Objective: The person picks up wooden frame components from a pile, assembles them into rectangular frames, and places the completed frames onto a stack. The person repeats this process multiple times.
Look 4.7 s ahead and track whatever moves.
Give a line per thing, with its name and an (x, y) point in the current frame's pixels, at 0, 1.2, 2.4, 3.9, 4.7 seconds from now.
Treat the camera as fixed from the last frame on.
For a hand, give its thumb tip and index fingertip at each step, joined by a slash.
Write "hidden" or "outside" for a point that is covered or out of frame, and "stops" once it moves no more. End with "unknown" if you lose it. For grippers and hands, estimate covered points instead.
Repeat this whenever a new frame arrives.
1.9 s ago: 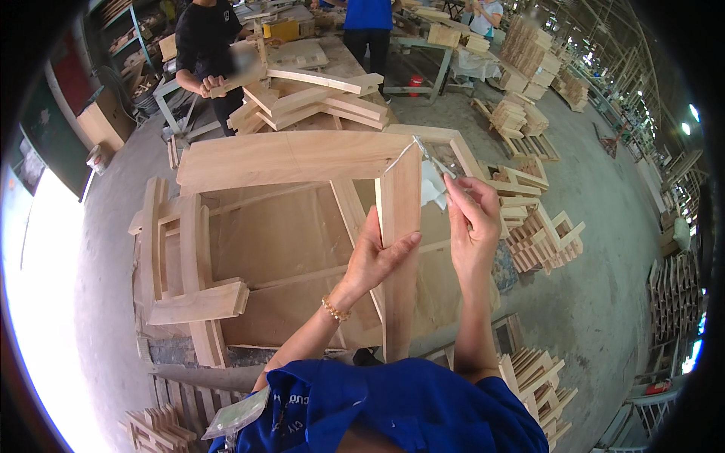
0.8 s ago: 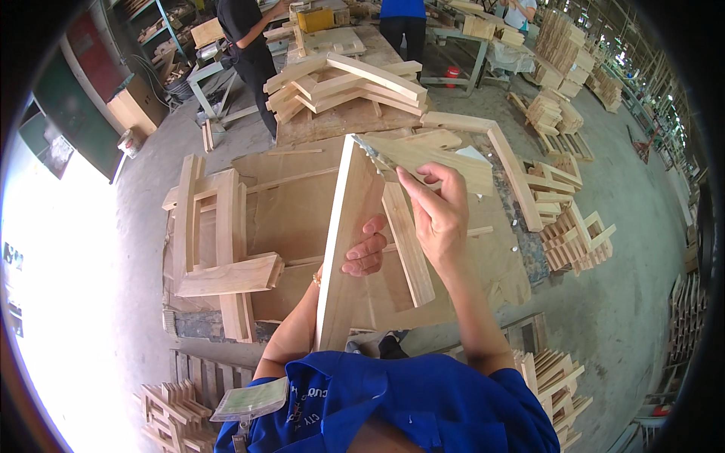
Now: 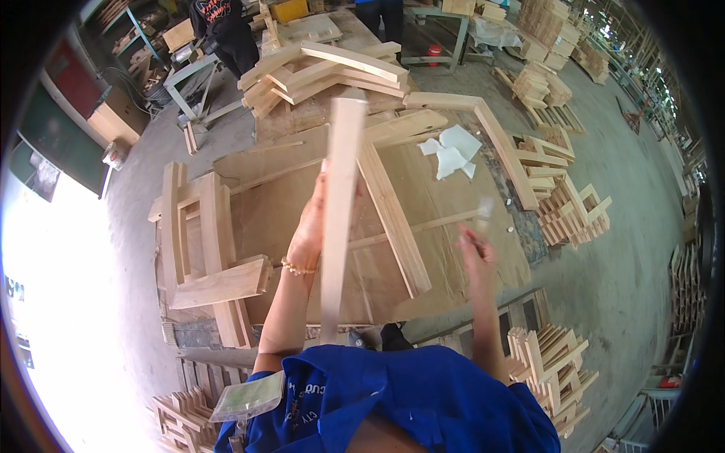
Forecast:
L-shaped wooden frame piece: (343, 181) (495, 254) (203, 211) (199, 229) (199, 229)
L-shaped wooden frame piece: (342, 57) (342, 57) (342, 57) (387, 166) (410, 192)
thin metal glue scraper: (483, 217) hidden (455, 128) (474, 180) (427, 181)
left hand: (329, 171)/(360, 194) (453, 275)/(453, 236) (214, 226)/(187, 214) (401, 210)/(392, 182) (414, 233)/(412, 214)
right hand: (467, 237)/(461, 230) (569, 200)/(558, 198) (451, 125)/(438, 133) (482, 205)/(478, 187) (452, 216)/(452, 193)

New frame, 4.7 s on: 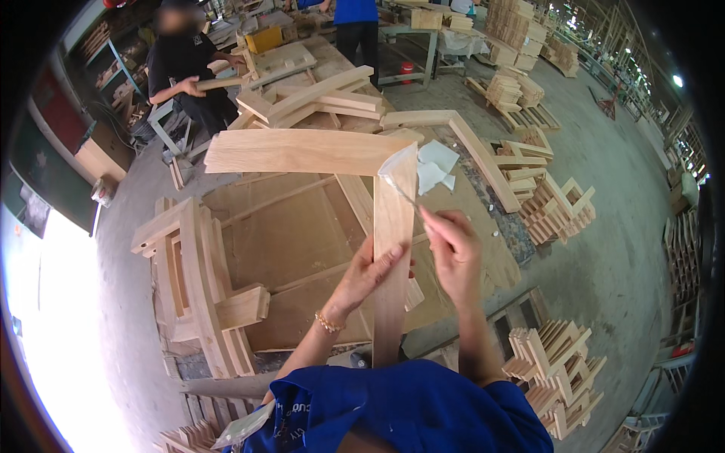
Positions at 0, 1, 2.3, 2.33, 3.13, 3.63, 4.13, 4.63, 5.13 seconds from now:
L-shaped wooden frame piece: (393, 210) (296, 209) (307, 206) (322, 202) (326, 203) (310, 193) (380, 174) (432, 164) (411, 180)
thin metal glue scraper: (406, 197) (315, 156) (418, 165) (430, 164) (349, 185) (409, 231) (465, 218) (506, 208) (429, 240)
left hand: (399, 247)/(396, 230) (297, 285)/(294, 293) (290, 286)/(308, 288) (297, 281)/(324, 273) (319, 295)/(342, 258) (315, 240)/(329, 226) (359, 235)/(372, 219) (402, 238)/(391, 212) (384, 289)/(372, 251)
right hand: (433, 227)/(430, 205) (352, 187)/(337, 168) (380, 165)/(368, 174) (389, 162)/(377, 173) (402, 235)/(374, 201) (421, 258)/(416, 244) (514, 186)/(521, 171) (488, 221)/(482, 221) (418, 255)/(412, 261)

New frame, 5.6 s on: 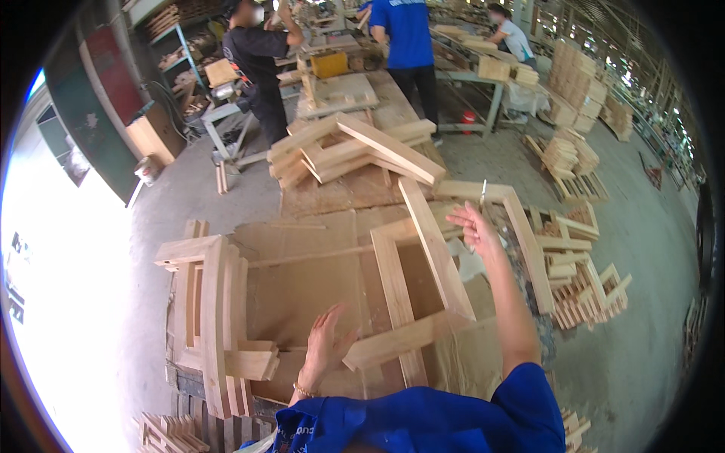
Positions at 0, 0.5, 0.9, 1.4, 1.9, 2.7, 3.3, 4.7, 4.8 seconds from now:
L-shaped wooden frame piece: (381, 140) (385, 145) (344, 203) (391, 267) (405, 304) (315, 245) (335, 275) (470, 227) (423, 192)
thin metal glue scraper: (483, 197) (455, 170) (470, 320) (482, 282) (413, 282) (470, 305) (343, 259) (494, 363) (484, 356)
left hand: (358, 332)/(346, 304) (331, 304)/(328, 293) (361, 229)/(343, 212) (401, 322)/(385, 292) (403, 364)/(394, 329) (294, 310)/(341, 314) (309, 331)/(349, 340) (434, 326)/(405, 264) (390, 290)/(341, 225)
right hand: (467, 203)/(453, 214) (432, 174)/(436, 184) (446, 332)/(441, 327) (490, 311)/(491, 285) (436, 322)/(431, 305) (478, 352)/(482, 337) (386, 297)/(370, 282) (456, 377)/(456, 357) (463, 367)/(456, 352)

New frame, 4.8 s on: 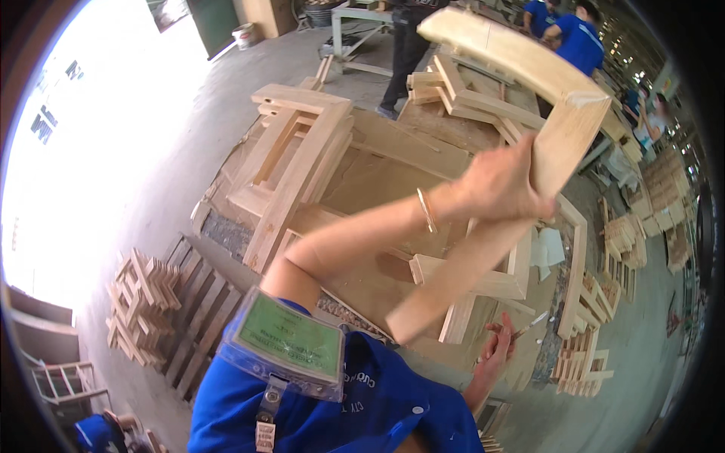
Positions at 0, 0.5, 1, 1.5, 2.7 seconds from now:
L-shaped wooden frame piece: (549, 170) (371, 126) (248, 156) (267, 136) (267, 136)
thin metal glue scraper: (527, 328) (532, 292) (494, 282) (500, 304) hidden
left hand: (551, 208)/(523, 145) (262, 143)/(303, 112) (244, 164)/(258, 162) (284, 109)/(285, 82) (426, 229)/(426, 217)
right hand: (507, 329)/(504, 314) (513, 294)/(505, 283) (472, 291)/(467, 280) (476, 307)/(470, 305) (525, 133)/(513, 137)

